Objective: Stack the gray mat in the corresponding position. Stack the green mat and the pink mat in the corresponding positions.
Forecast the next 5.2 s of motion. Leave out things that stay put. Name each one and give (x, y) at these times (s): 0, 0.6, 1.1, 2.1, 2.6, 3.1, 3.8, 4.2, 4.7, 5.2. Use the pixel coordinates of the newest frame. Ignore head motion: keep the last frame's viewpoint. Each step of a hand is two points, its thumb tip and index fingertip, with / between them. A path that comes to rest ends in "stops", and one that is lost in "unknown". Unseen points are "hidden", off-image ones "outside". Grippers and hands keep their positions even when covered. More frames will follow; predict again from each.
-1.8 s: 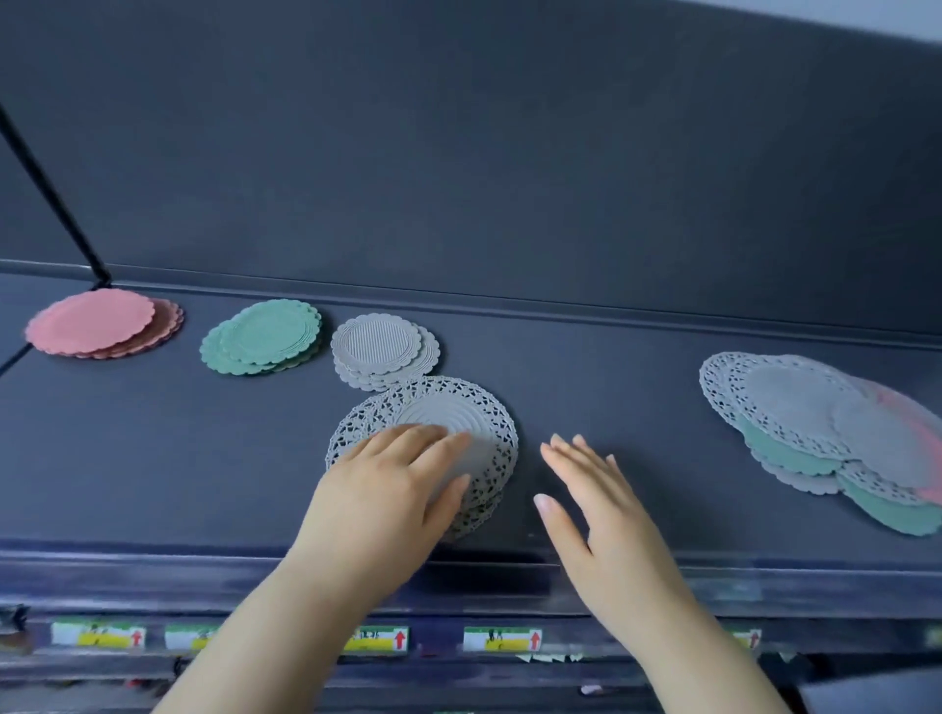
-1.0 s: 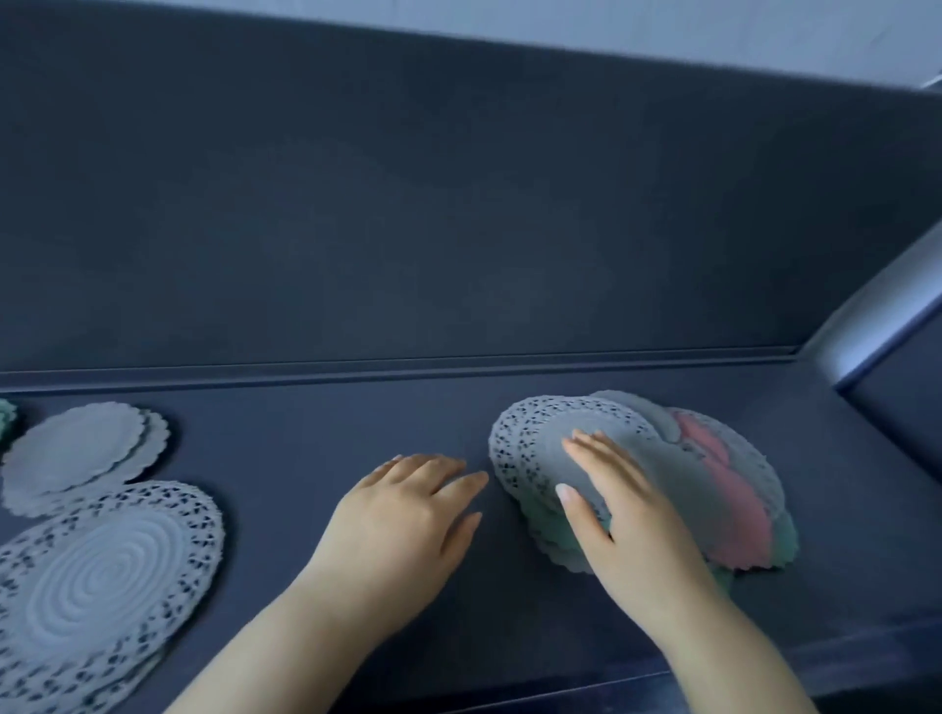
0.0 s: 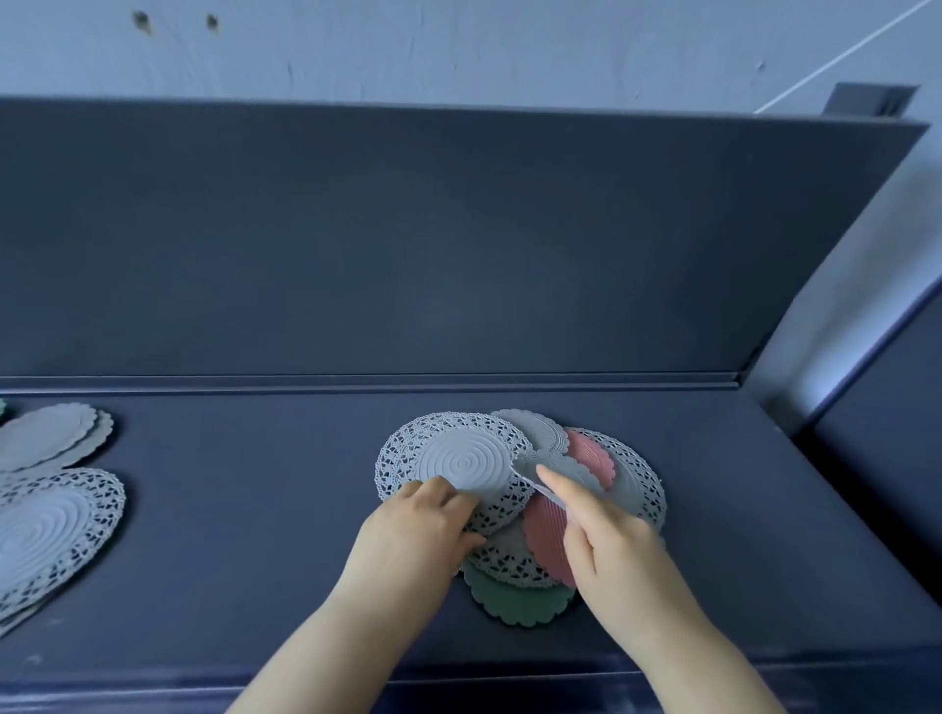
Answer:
small gray scalloped mat: (559, 476) (554, 478) (514, 460) (39, 457) (73, 447) outside (35, 431) stops
large gray lace mat: (462, 462) (464, 461) (443, 447) outside (19, 552) (5, 557) stops
left hand: (471, 571)/(463, 532) (460, 509)/(452, 526) (398, 486)/(431, 466) outside outside outside outside outside outside/(35, 523) (384, 558)/(403, 534)
right hand: (570, 520)/(535, 465) (567, 539)/(544, 487) (549, 501)/(528, 457) (41, 504)/(12, 443) (50, 484)/(39, 436) (1, 492)/outside outside/(6, 437) outside (13, 497)/(56, 444) (470, 522)/(479, 472)

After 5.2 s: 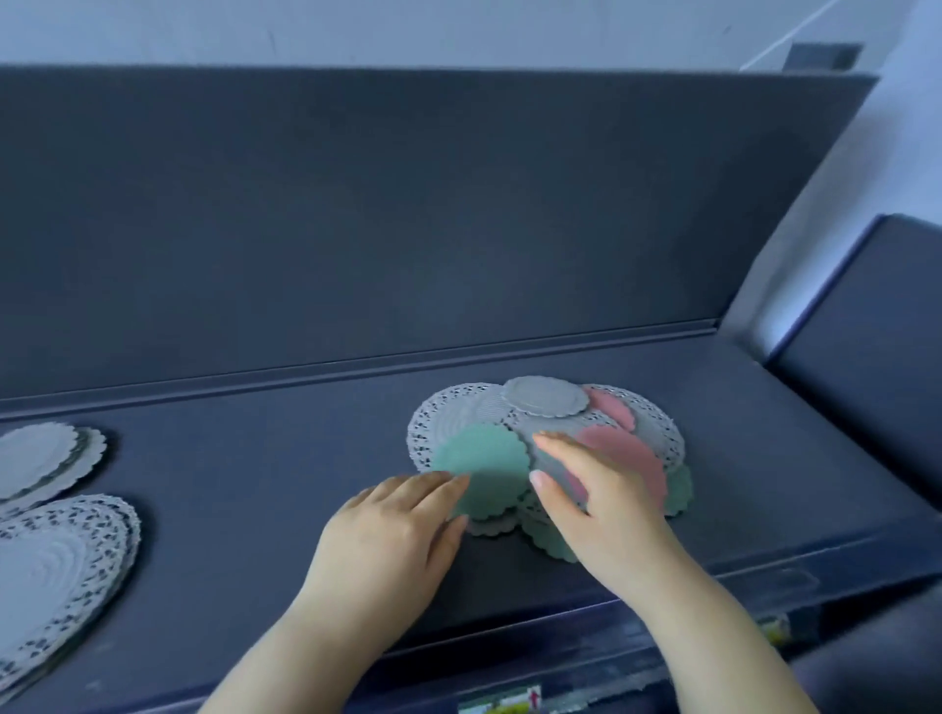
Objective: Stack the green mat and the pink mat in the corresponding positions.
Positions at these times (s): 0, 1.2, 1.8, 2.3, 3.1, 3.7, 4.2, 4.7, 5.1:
green scalloped mat: (481, 468) (473, 449) (210, 553) outside outside outside outside outside outside
pink scalloped mat: (624, 462) (597, 451) (380, 510) outside outside outside outside stops
left hand: (456, 520)/(461, 499) (487, 521)/(504, 463) (77, 692)/(209, 568) outside outside outside outside outside outside
right hand: (531, 475)/(527, 430) (640, 476)/(609, 428) (389, 550)/(342, 497) outside outside outside outside outside outside

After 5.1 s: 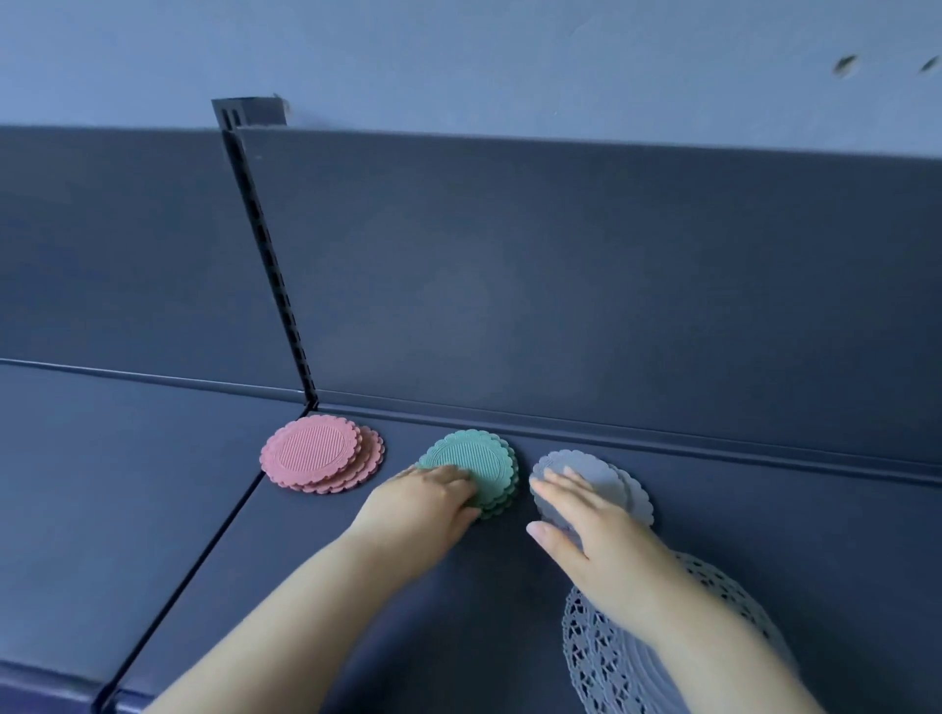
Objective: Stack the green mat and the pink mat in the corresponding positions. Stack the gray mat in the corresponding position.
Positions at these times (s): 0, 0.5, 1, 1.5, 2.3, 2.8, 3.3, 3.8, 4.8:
left hand: (481, 500)/(476, 504) (452, 535)/(461, 518) (463, 651)/(479, 609) outside outside outside outside outside outside
right hand: (528, 516)/(521, 465) (517, 539)/(514, 477) (527, 693)/(528, 616) outside outside outside outside outside outside

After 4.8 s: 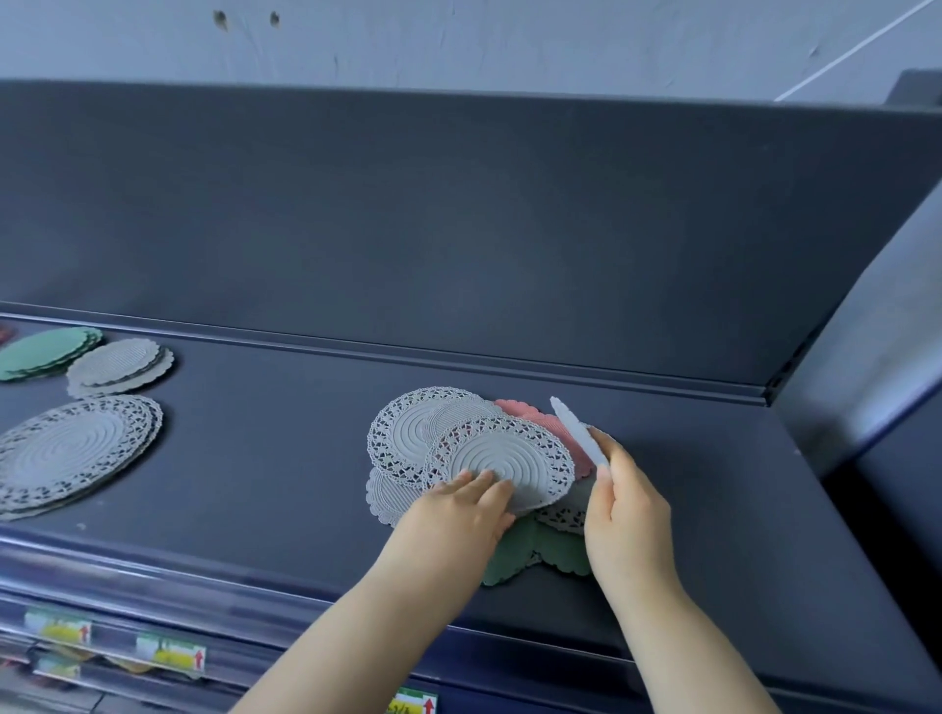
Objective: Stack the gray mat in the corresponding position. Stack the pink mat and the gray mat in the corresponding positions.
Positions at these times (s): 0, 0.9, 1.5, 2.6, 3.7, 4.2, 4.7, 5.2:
small gray scalloped mat: (578, 431) (365, 399) (133, 451) (74, 365) (109, 357) stops
large gray lace mat: (497, 464) (266, 434) (74, 449) (84, 448) stops
left hand: (506, 516)/(502, 521) (179, 401)/(187, 415) outside/(26, 498) outside outside (76, 511)/(131, 491) (126, 533)/(175, 511) (187, 497)/(230, 481)
right hand: (603, 468)/(585, 429) (378, 432)/(359, 389) (115, 480)/(112, 444) (59, 377)/(50, 346) outside/(27, 344) (122, 494)/(162, 442) (188, 543)/(225, 494) (246, 535)/(288, 498)

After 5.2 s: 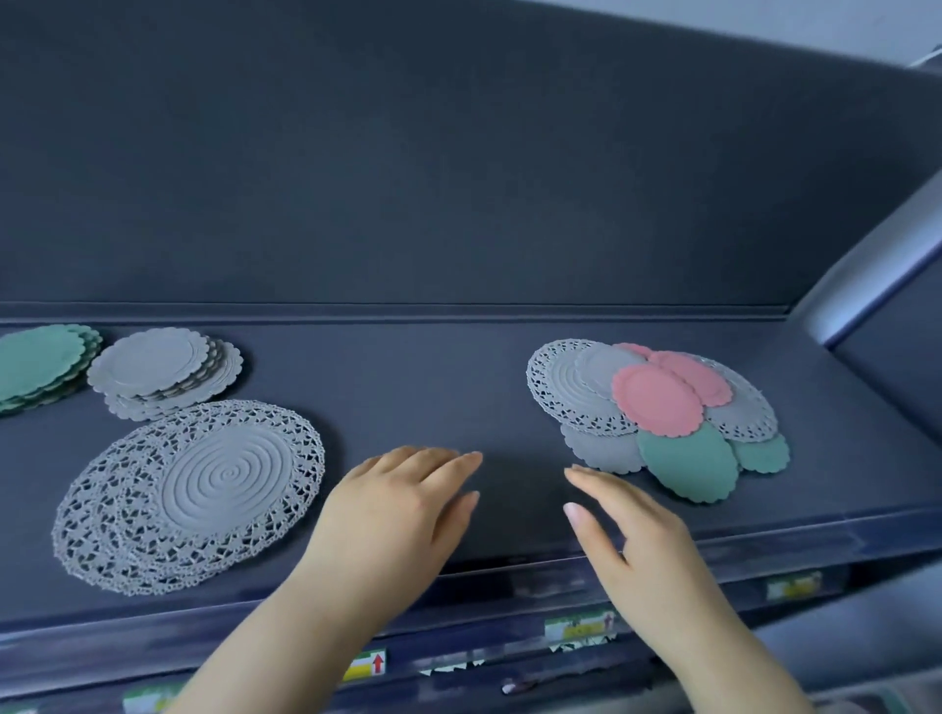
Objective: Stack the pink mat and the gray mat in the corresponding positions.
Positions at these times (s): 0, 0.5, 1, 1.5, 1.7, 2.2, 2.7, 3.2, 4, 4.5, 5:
pink scalloped mat: (656, 399) (656, 399) (654, 377) (671, 373) (668, 372) (664, 372) (626, 352) (322, 477) (233, 394) (235, 362) (50, 350)
small gray scalloped mat: (608, 368) (608, 368) (608, 368) (614, 369) (604, 369) (599, 367) (605, 365) (233, 521) (116, 451) (158, 345) (186, 356)
left hand: (467, 493)/(469, 468) (599, 444)/(588, 430) (654, 447)/(639, 437) (662, 385)/(635, 360) (651, 386)/(620, 369) (617, 439)/(630, 407) (607, 378)/(604, 360) (222, 564)/(221, 540) (103, 475)/(117, 462) (168, 356)/(179, 362) outside
right hand: (568, 511)/(553, 469) (677, 410)/(666, 369) (690, 386)/(663, 375) (714, 402)/(695, 387) (707, 414)/(705, 398) (708, 424)/(700, 396) (698, 376)/(689, 341) (374, 508)/(330, 476) (257, 418)/(232, 377) (241, 389)/(213, 332) (11, 380)/outside

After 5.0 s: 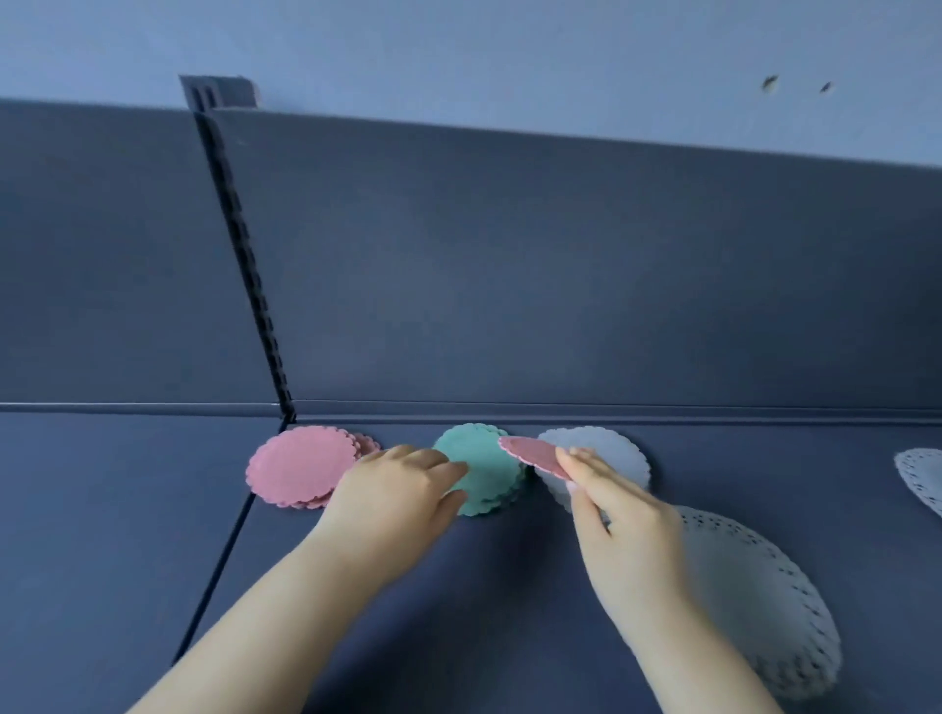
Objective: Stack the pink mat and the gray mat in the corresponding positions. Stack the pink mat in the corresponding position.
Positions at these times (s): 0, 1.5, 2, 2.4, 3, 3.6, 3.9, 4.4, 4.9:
pink scalloped mat: (537, 455) (298, 445) (298, 445) (298, 445) (298, 445) hidden hidden hidden hidden
large gray lace mat: (924, 477) (924, 477) (924, 477) (924, 477) (924, 477) (924, 477) (924, 477) (924, 477) outside
left hand: (457, 494)/(457, 493) (333, 541)/(348, 517) (645, 634)/(623, 596) outside/(834, 679) (828, 566)/(792, 544) outside outside outside outside
right hand: (575, 489)/(558, 452) (360, 540)/(356, 477) (747, 639)/(710, 561) outside/(932, 622) (932, 585)/(891, 533) outside outside outside outside

